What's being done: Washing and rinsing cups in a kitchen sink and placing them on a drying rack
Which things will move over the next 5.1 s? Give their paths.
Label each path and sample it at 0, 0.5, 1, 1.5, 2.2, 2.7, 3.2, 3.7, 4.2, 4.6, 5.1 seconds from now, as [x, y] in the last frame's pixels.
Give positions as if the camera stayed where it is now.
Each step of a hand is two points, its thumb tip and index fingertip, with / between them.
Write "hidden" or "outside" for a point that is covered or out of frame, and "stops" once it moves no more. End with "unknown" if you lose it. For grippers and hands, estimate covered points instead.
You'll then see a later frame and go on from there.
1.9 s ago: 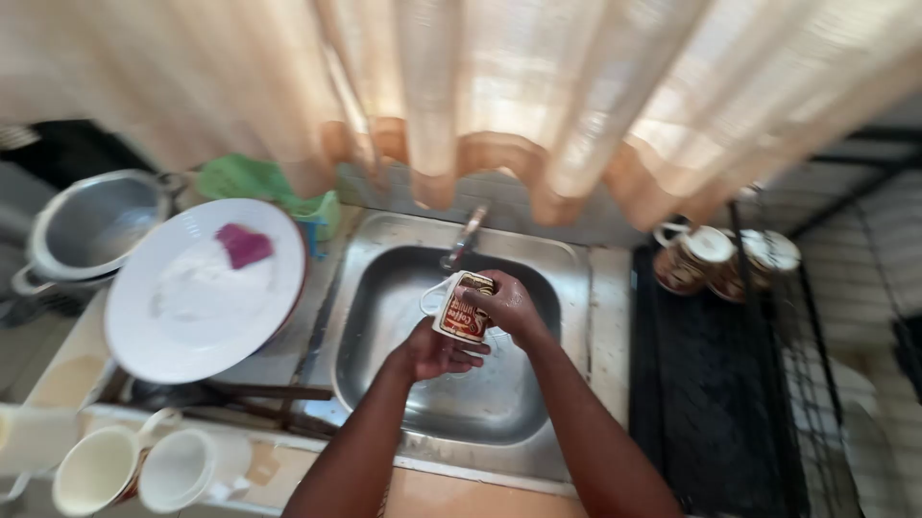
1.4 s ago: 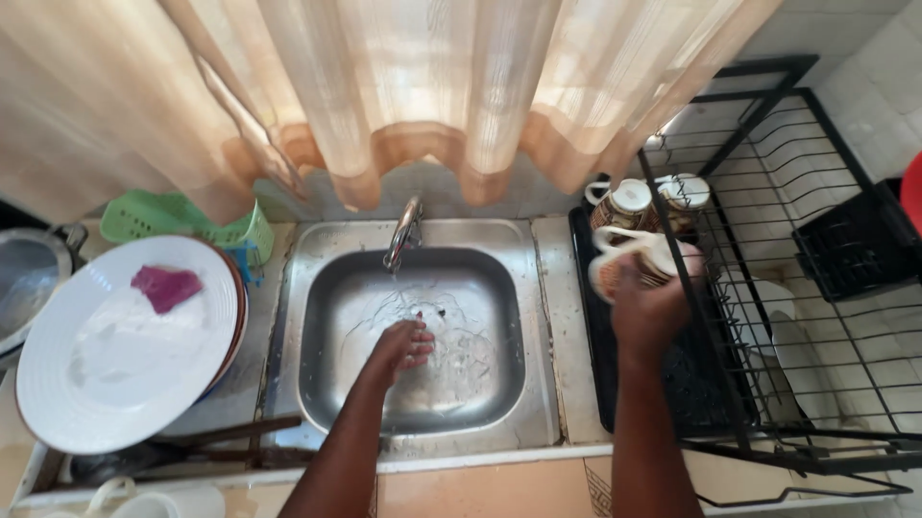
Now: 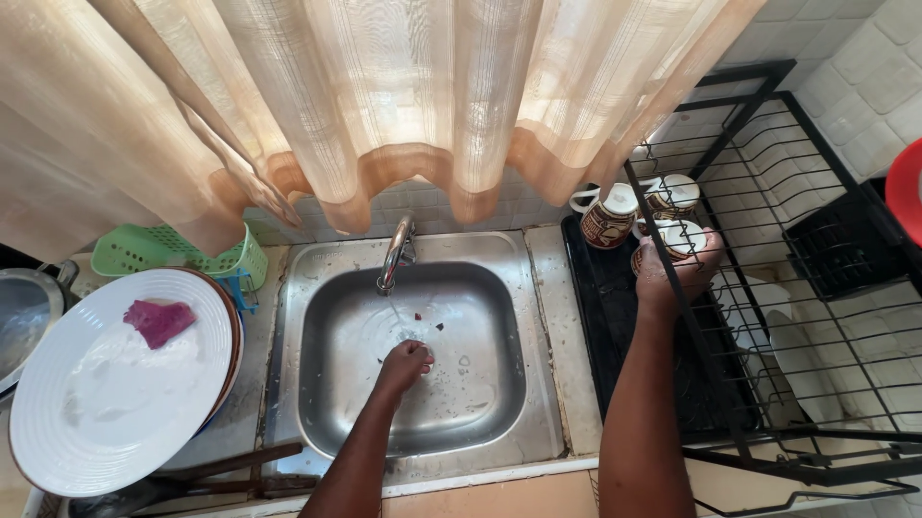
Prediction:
plain pale yellow mug: outside outside outside outside outside [106, 440] [422, 331] [402, 315] [382, 313] [397, 314] [405, 305]
left hand: [425, 349]/[427, 350] [418, 344]/[420, 342] [350, 424]/[341, 390] outside outside outside [383, 379]/[386, 358] [345, 336]/[355, 335] [316, 341]/[330, 344] stops
right hand: [651, 242]/[706, 230] [588, 276]/[611, 270] [444, 369]/[441, 348] [436, 357]/[432, 341] [440, 355]/[435, 341] [416, 380]/[412, 365] [426, 300]/[416, 313] [406, 284]/[404, 297] [375, 280]/[371, 290] [389, 288]/[388, 297] [396, 284]/[398, 286]

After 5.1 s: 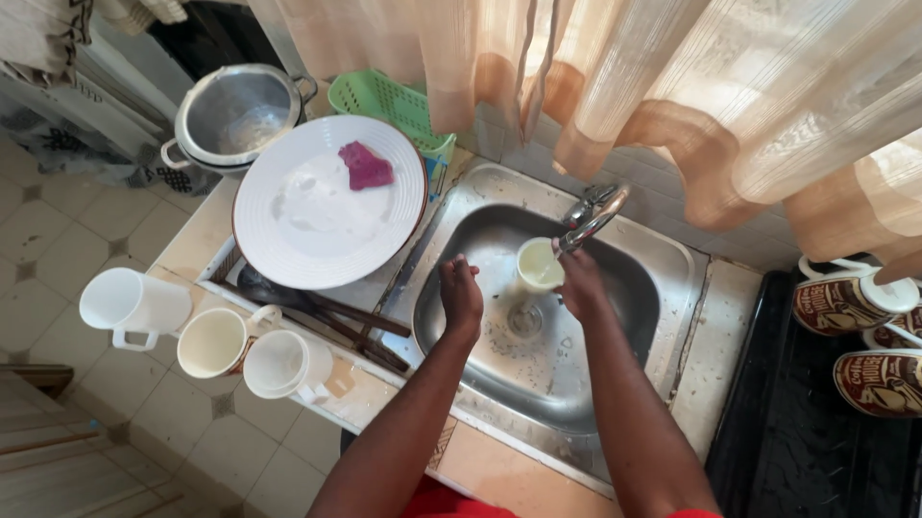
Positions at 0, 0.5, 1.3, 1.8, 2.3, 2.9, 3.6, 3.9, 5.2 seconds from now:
plain pale yellow mug: [540, 266] [532, 283] [522, 296] [521, 287] [536, 284] [528, 278] [533, 288] [534, 277] [531, 278]
left hand: [459, 257]/[468, 269] [462, 260]/[472, 271] [473, 258]/[480, 270] [496, 255]/[496, 268] [531, 284]/[509, 263] [530, 252]/[512, 251] [531, 250]/[519, 248] [510, 235]/[550, 256] [505, 237]/[541, 250]
right hand: [551, 244]/[548, 246] [533, 254]/[533, 253] [517, 268]/[521, 264] [525, 259]/[529, 259] [547, 258]/[547, 260] [536, 242]/[532, 261] [536, 249]/[556, 246] [548, 233]/[545, 249] [561, 265]/[560, 258]

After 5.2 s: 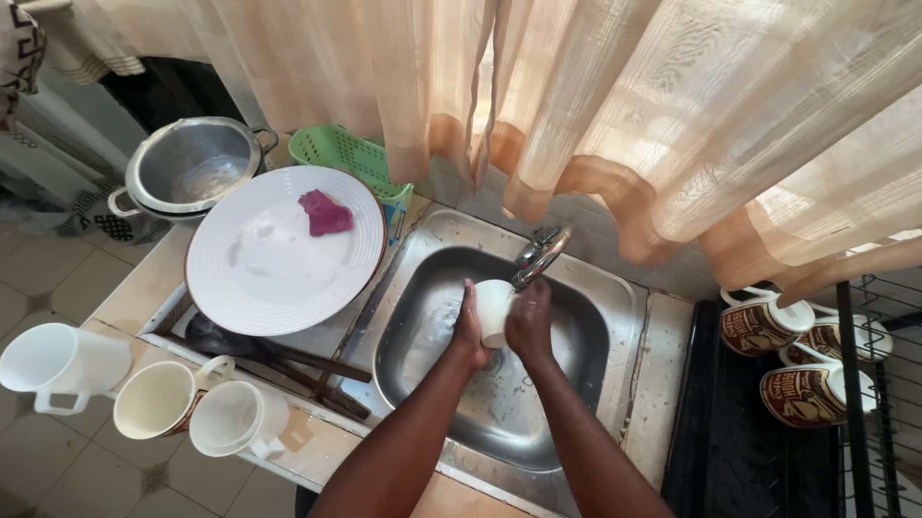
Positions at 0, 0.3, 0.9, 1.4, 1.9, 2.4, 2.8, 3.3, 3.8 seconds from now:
left hand: [469, 272]/[502, 284] [466, 287]/[488, 294] [480, 271]/[508, 277] [485, 273]/[512, 275] [486, 282]/[514, 270] [480, 277]/[495, 279] [476, 282]/[499, 284] [484, 287]/[484, 288] [465, 283]/[479, 284]
right hand: [522, 298]/[521, 291] [481, 316]/[487, 284] [485, 269]/[501, 289] [510, 287]/[507, 280] [513, 290]/[506, 278] [498, 299]/[498, 279] [495, 277]/[508, 298] [530, 282]/[518, 290] [492, 272]/[491, 270]

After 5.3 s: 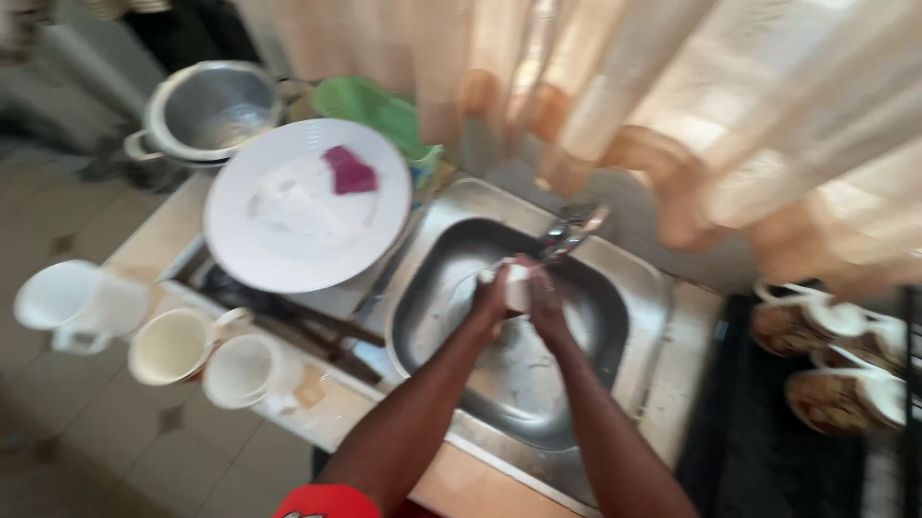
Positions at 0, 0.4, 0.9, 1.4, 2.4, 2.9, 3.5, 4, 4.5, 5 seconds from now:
left hand: [515, 258]/[505, 274] [532, 282]/[510, 259] [551, 283]/[540, 267] [520, 274]/[529, 258] [463, 255]/[451, 247] [466, 250]/[458, 244] [468, 250]/[469, 251] [502, 258]/[495, 257] [513, 260]/[532, 273] [497, 250]/[507, 270]
right hand: [523, 280]/[520, 261] [538, 263]/[534, 253] [556, 278]/[534, 277] [532, 281]/[547, 295] [499, 314]/[521, 308] [505, 301]/[534, 301] [500, 317]/[523, 311] [505, 322]/[523, 310] [503, 275]/[518, 264] [509, 303]/[527, 296]

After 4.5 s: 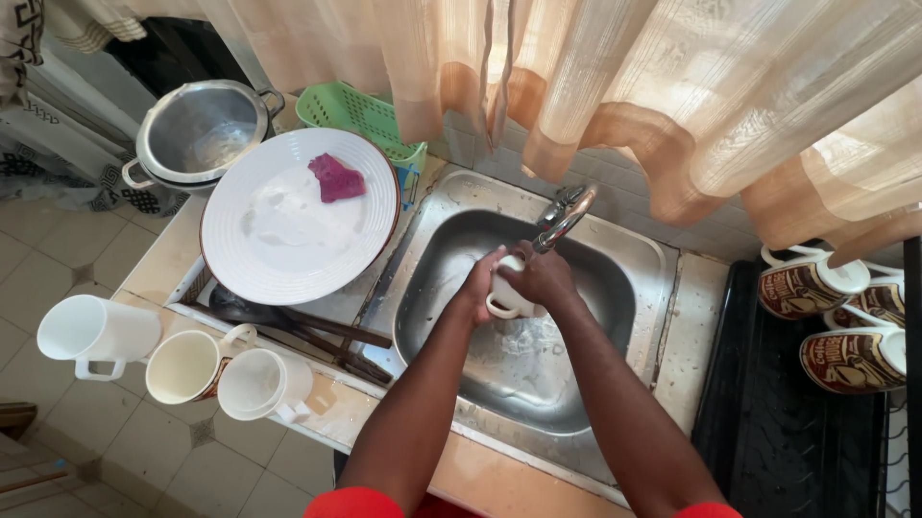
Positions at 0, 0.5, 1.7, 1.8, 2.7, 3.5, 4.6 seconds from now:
plain pale yellow mug: [511, 286] [504, 272] [516, 277] [520, 287] [531, 295] [868, 452] hidden
left hand: [507, 251]/[528, 261] [490, 242]/[504, 260] [495, 305]/[489, 285] [500, 307]/[493, 287] [505, 298]/[516, 308] [561, 370]/[561, 386] [342, 400]/[344, 385]
right hand: [499, 266]/[514, 254] [506, 294]/[523, 286] [514, 303]/[524, 246] [513, 315]/[513, 261] [526, 333]/[542, 267] [832, 434]/outside [645, 357]/[645, 345]

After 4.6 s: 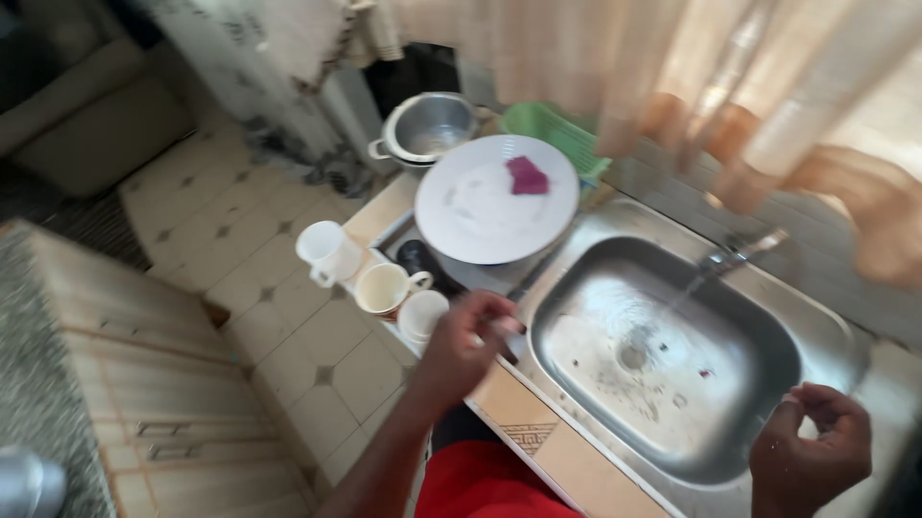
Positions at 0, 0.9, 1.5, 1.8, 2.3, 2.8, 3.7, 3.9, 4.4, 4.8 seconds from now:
brown patterned coffee mug with cream interior: [383, 291] [387, 290] [524, 311] [635, 368] [662, 318] [659, 321] [662, 325] [653, 329] [654, 323] [651, 342]
left hand: [512, 324]/[512, 316] [395, 318]/[393, 265] [531, 348]/[525, 273] [633, 377]/[639, 325] [678, 341]/[664, 282] [625, 273]/[619, 268] [625, 272]/[626, 278] [629, 272]/[631, 282] [628, 275]/[631, 285] [646, 285]/[650, 292]
right hand: [802, 407]/[804, 394] [723, 377]/[719, 362] [631, 330]/[616, 320] [663, 327]/[659, 329] [673, 309]/[679, 325] [678, 317]/[685, 330] [679, 323]/[683, 338] [672, 326]/[680, 341] [679, 319]/[683, 335] [673, 315]/[668, 323]

